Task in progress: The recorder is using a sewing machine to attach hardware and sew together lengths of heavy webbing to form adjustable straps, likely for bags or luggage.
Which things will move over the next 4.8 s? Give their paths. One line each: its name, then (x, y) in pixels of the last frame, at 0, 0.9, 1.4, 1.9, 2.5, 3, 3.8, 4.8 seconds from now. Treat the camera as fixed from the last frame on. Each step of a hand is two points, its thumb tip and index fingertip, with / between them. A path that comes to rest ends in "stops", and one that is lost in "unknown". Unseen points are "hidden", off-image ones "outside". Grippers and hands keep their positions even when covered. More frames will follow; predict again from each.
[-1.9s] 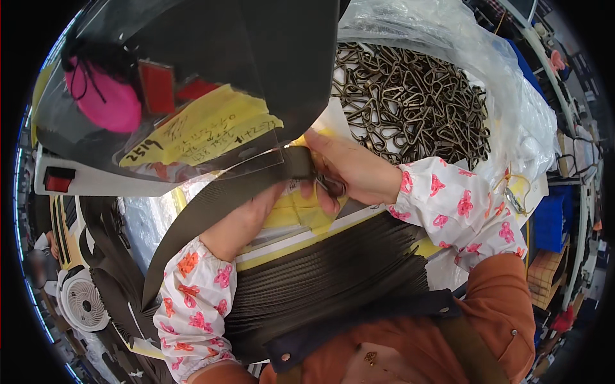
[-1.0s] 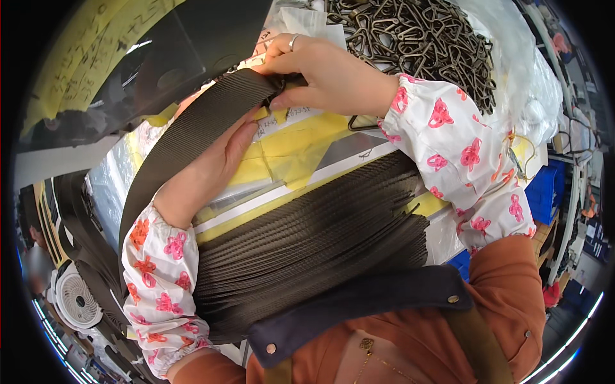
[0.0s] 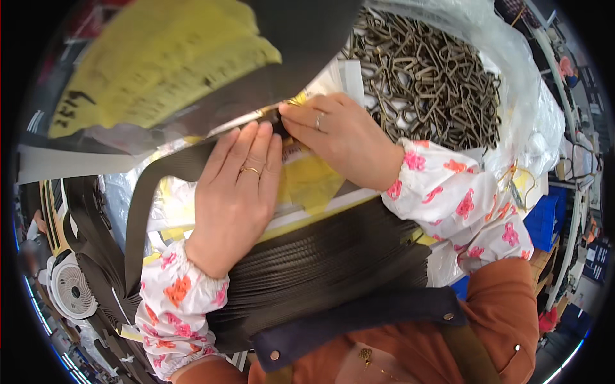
olive webbing strap: (159, 171) (113, 203) (122, 196) (121, 198) (144, 162) (129, 180) (117, 204) (116, 193)
left hand: (269, 171)/(275, 143) (264, 155)/(277, 136) (253, 148)/(261, 133) (245, 137)/(260, 122) (276, 118)/(273, 98) (276, 149)/(276, 137) (251, 153)/(262, 146) (201, 143)/(201, 128)
right hand: (311, 144)/(291, 122) (315, 147)/(303, 132) (309, 144)/(296, 128) (312, 127)/(297, 115) (335, 108)/(303, 95) (330, 132)/(306, 118) (306, 139)/(289, 128) (305, 119)/(288, 108)

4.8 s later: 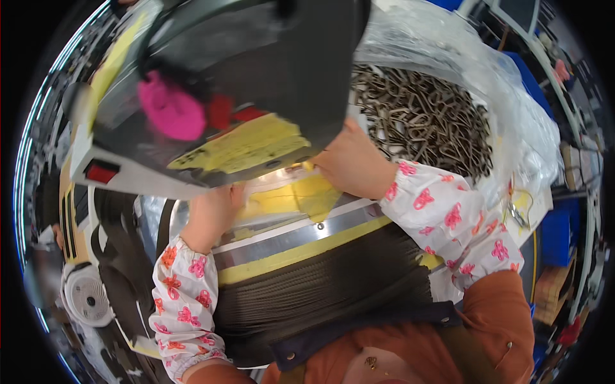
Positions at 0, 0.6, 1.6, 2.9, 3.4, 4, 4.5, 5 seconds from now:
olive webbing strap: (168, 211) (192, 202) (126, 190) stops
olive webbing strap: hidden hidden hidden (310, 258) (214, 231) (181, 230) (174, 229) (181, 227)
metal snap hook: hidden hidden hidden hidden hidden (379, 146) (326, 182) (309, 192)
left hand: (238, 180)/(239, 168) (185, 198)/(180, 203) (267, 367)/(253, 312) (267, 272)/(263, 273) (183, 231)/(174, 236) (306, 224)/(296, 224) (290, 200)/(283, 202) (305, 197)/(298, 189)
right hand: (326, 166)/(312, 156) (331, 185)/(318, 173) (348, 296)/(345, 269) (386, 241)/(391, 220) (329, 216)/(335, 201) (378, 150)/(378, 139) (338, 181)/(335, 173) (313, 201)/(315, 184)

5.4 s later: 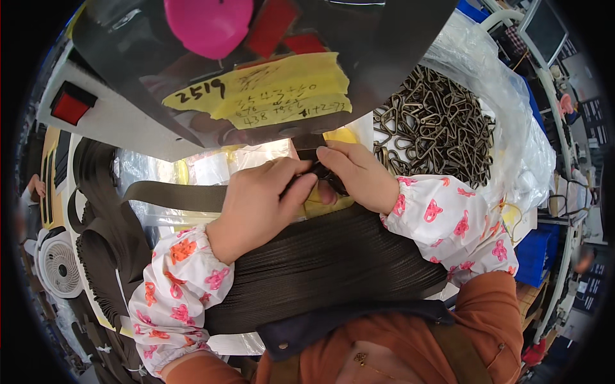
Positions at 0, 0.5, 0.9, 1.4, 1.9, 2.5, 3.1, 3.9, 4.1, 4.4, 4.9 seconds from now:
olive webbing strap: (159, 194) (167, 197) (169, 201) (170, 201) (168, 195) (169, 177) (179, 182) (174, 191) (167, 196) (167, 194) (190, 178)
metal snap hook: (329, 178) (321, 181) (315, 183) (315, 189) hidden hidden (331, 179) (326, 189) (321, 192) (328, 186) hidden
left hand: (301, 176)/(294, 156) (293, 182)/(301, 155) (301, 170)/(297, 165) (302, 169)/(293, 175) (312, 167)/(304, 167) (322, 158)/(310, 159) (369, 357)/(406, 343) outside/(377, 382) (316, 185)/(318, 170) (318, 173)/(306, 168) (364, 245)/(367, 227)
right hand: (313, 151)/(310, 172) (314, 157)/(311, 182) (314, 156)/(315, 172) (314, 165)/(317, 170) (321, 159)/(322, 167) (330, 149)/(340, 162) (324, 158)/(344, 170) (316, 172)/(328, 178) (315, 177)/(316, 176) (325, 166)/(334, 171) (341, 128)/(330, 145)

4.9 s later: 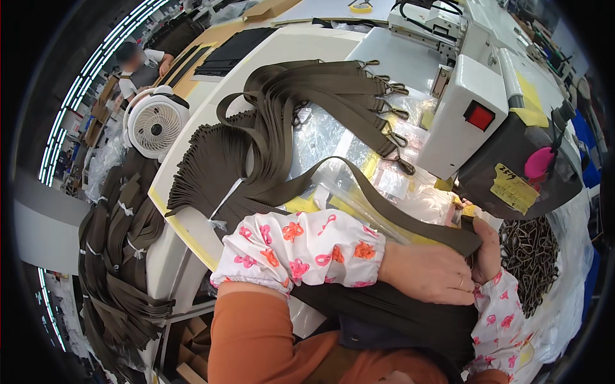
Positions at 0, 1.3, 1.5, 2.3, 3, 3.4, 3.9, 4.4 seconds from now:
olive webbing strap: (354, 173) (364, 179) (369, 189) (372, 187) (366, 161) (348, 153) stops
left hand: (453, 296)/(462, 286) (436, 226)/(448, 218) (434, 227)/(448, 219) (431, 224)/(440, 215) (428, 225)/(439, 218) (421, 225)/(438, 215) (427, 221)/(445, 215) (425, 218)/(440, 212)
right hand: (475, 217)/(462, 223) (453, 227)/(466, 206) (456, 223)/(464, 207) (449, 232)/(458, 216) (453, 229)/(454, 214) (449, 237)/(450, 218) (453, 235)/(452, 219) (455, 237)/(456, 222)

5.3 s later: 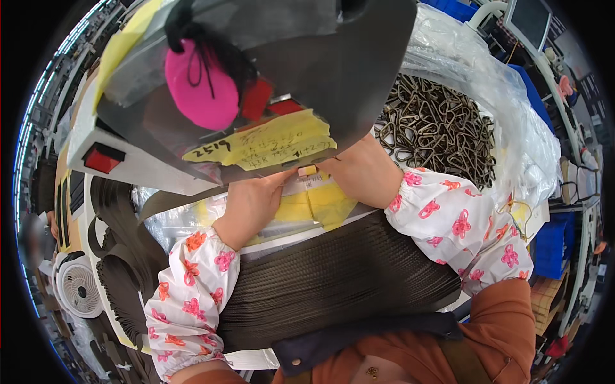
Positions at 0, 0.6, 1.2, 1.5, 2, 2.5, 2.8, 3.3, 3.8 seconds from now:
olive webbing strap: (161, 202) (156, 205) (157, 206) (156, 209) (159, 200) (181, 194) (185, 206) (130, 186) (120, 192)
metal snap hook: hidden hidden hidden hidden hidden hidden (331, 161) (206, 171) (242, 181)
left hand: (279, 180)/(289, 169) (273, 177)/(281, 164) (287, 201)/(291, 193) (290, 197)/(292, 191) (282, 174)/(294, 160) (177, 180)/(173, 177) (174, 199)/(171, 203) (118, 182)/(112, 178) (247, 259)/(242, 260)
right hand: (330, 171)/(320, 160) (333, 164)/(322, 155) (333, 186)/(320, 172) (336, 186)/(321, 173) (332, 163)/(323, 159) (329, 159)/(327, 154) (334, 179)/(328, 171) (229, 215)/(221, 209) (343, 241)/(349, 223)

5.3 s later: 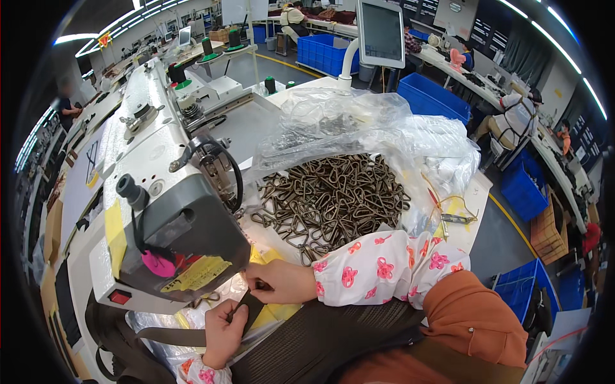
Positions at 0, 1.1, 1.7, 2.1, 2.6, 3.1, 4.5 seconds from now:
olive webbing strap: (168, 336) (163, 334) (179, 337) (181, 338) (181, 338) (181, 337) (193, 314)
metal snap hook: (258, 285) (276, 301) (276, 295) (274, 297) (272, 299) (270, 301) (313, 263)
left hand: (243, 307)/(243, 314) (205, 303)/(203, 301) (259, 298)/(255, 291) (262, 305)/(256, 288) (260, 294)/(255, 291) (256, 292)/(252, 295) (262, 286)/(261, 276)
right hand: (257, 298)/(256, 287) (263, 286)/(264, 296) (262, 279)/(269, 294) (262, 281)/(268, 299) (260, 282)/(269, 285) (261, 286)/(271, 287) (281, 254)/(285, 270)

